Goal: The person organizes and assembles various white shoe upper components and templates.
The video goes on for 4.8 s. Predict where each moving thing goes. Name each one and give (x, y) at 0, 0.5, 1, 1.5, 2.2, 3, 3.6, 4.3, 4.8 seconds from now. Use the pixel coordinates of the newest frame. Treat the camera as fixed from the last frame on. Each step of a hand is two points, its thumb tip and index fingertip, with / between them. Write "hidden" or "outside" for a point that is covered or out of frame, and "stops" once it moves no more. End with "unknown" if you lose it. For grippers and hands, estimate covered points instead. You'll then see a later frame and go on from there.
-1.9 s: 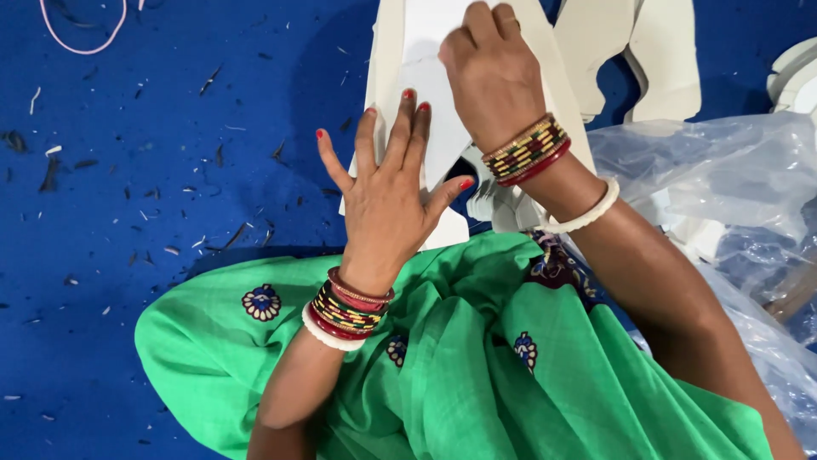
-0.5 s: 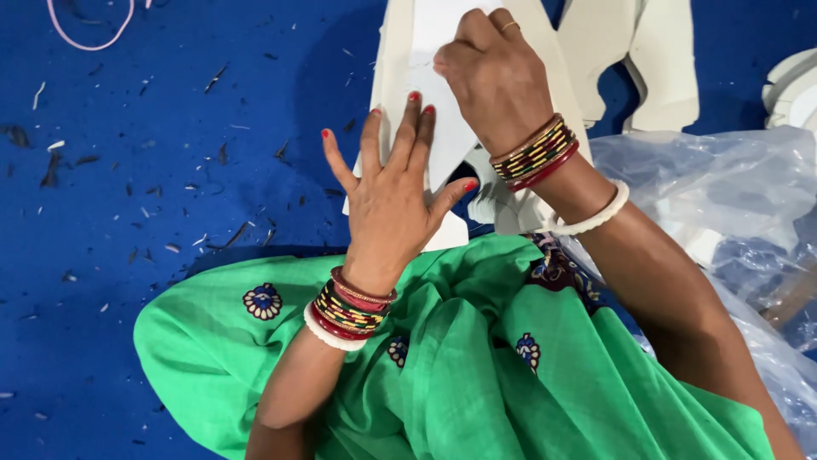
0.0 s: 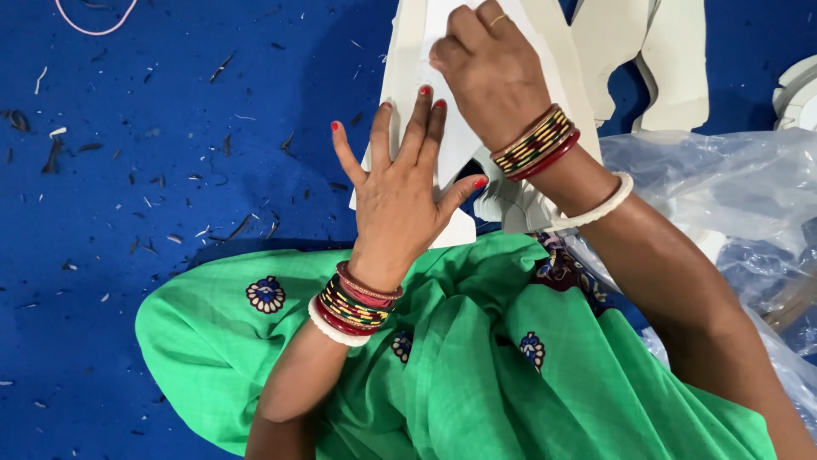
right hand: (445, 55)/(448, 53) (439, 53)/(444, 52) (449, 26)/(455, 25) (437, 61)/(441, 44) (442, 25)/(447, 22) (432, 53)/(435, 29) (426, 51)/(432, 42) (440, 34)/(444, 28) (441, 46)/(442, 33)

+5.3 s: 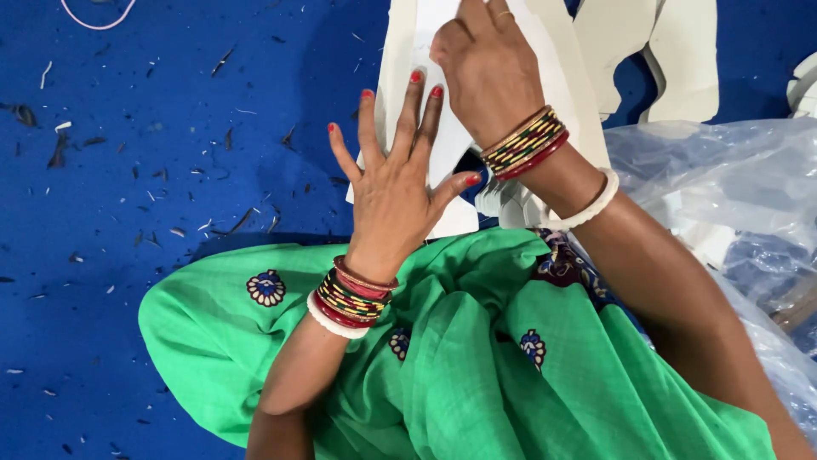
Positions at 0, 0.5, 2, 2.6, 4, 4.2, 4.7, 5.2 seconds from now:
left hand: (478, 173)/(434, 91) (452, 175)/(382, 80) (455, 179)/(397, 86) (452, 182)/(406, 95) (454, 181)/(410, 96) (450, 173)/(410, 95) (420, 152)/(408, 89) (480, 193)/(466, 143)
right hand: (448, 59)/(448, 56) (445, 46)/(449, 50) (423, 56)/(434, 55) (454, 13)/(458, 12) unknown

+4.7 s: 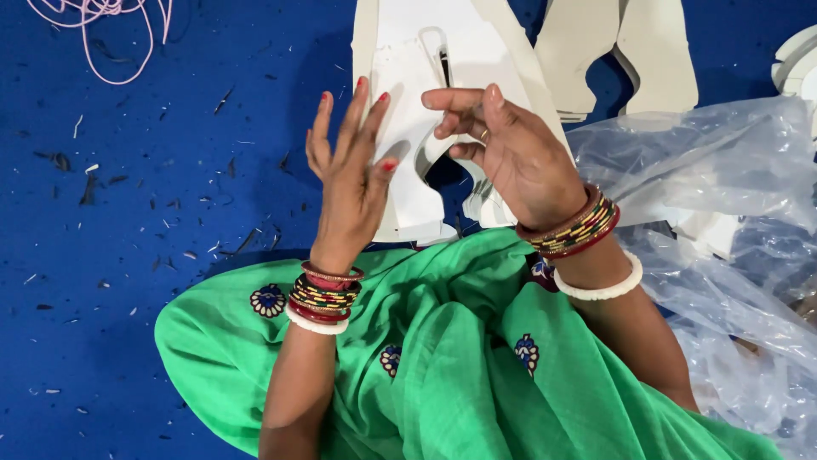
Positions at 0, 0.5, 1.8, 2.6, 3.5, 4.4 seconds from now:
small curved white piece: hidden hidden hidden (465, 256) (617, 184) (617, 184)
left hand: (395, 155)/(378, 97) (452, 189)/(430, 142) (182, 134)/(201, 133) (449, 207)/(464, 167) (546, 158)/(586, 44) (651, 228)/(688, 104)
right hand: (504, 89)/(438, 103) (459, 140)/(444, 159) (405, 225)/(399, 206) (522, 231)/(515, 220) (768, 269)/outside (664, 241)/(653, 227)

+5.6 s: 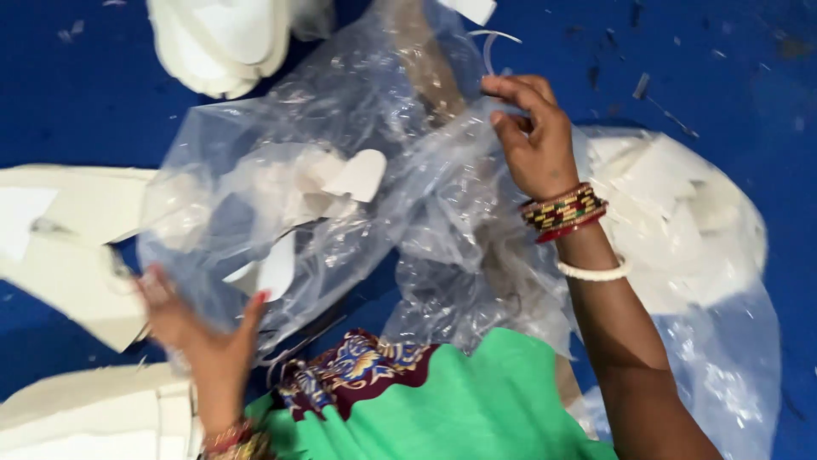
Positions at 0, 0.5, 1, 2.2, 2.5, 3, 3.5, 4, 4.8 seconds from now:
clear plastic bag with white cutouts: (325, 192) (394, 179) (411, 213) (363, 151) stops
fanned stack of cream and white shoe uppers: (220, 38) (220, 38) (220, 38) outside (20, 22) (63, 38) outside outside outside
smaller crumpled clear plastic bag: hidden outside outside outside outside outside outside outside (152, 50)
left hand: (262, 297)/(154, 271) (385, 282)/(350, 257) (298, 326)/(256, 303) (149, 262)/(143, 241) (71, 205)/outside (62, 129)/(6, 128) outside outside (200, 177)/(189, 146)
right hand: (491, 114)/(488, 98) (466, 123)/(485, 111) (587, 67)/(587, 67) (81, 158)/(18, 123) (169, 106)/(164, 62) (111, 31)/(132, 37) outside outside (209, 153)/(225, 149)

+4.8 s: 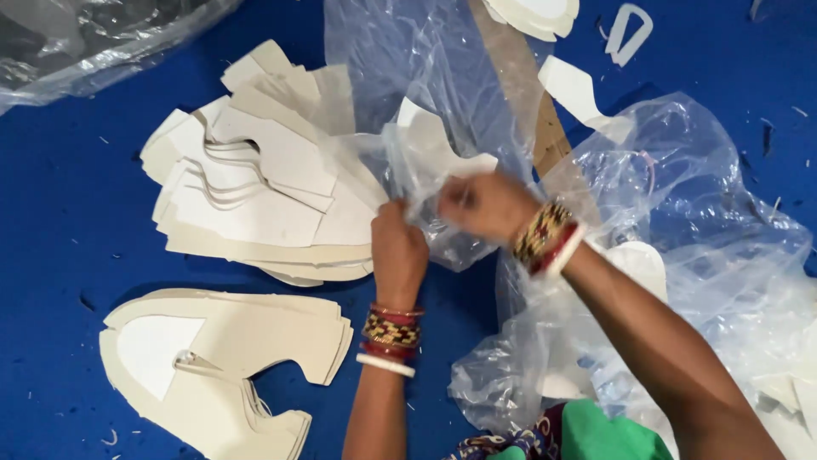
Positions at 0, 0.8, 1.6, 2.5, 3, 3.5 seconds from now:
smaller crumpled clear plastic bag: (421, 128) (418, 136) (426, 121) (431, 128) (465, 100) (489, 87)
left hand: (414, 228)/(411, 201) (414, 253)/(395, 234) (422, 231)/(404, 201) (414, 238)/(405, 224) (442, 246)/(401, 203) (427, 184)/(413, 155)
right hand: (441, 212)/(447, 207) (485, 152)/(491, 131) (422, 227)/(405, 204) (411, 234)/(409, 224) (409, 201)/(409, 169) outside

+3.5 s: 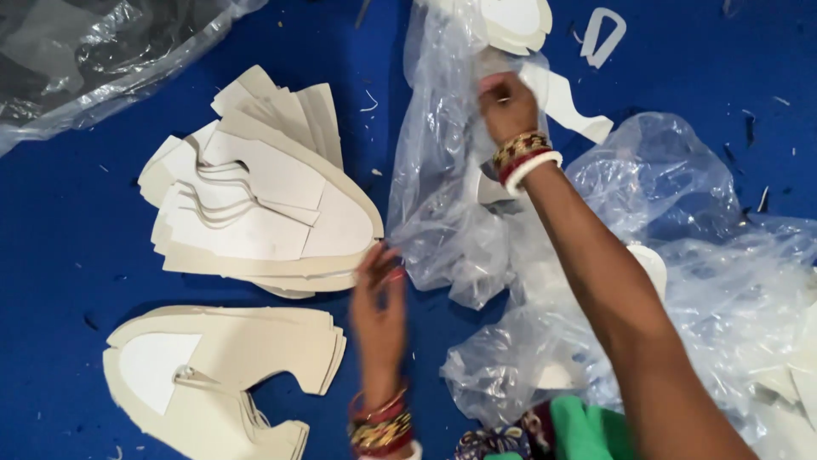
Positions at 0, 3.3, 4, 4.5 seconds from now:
smaller crumpled clear plastic bag: (453, 172) hidden hidden (328, 201)
cream shoe upper with white lining: (508, 20) hidden (288, 335) (293, 337)
left hand: (394, 274)/(379, 246) (322, 381)/(272, 348) (311, 381)/(274, 369) (355, 369)/(318, 361)

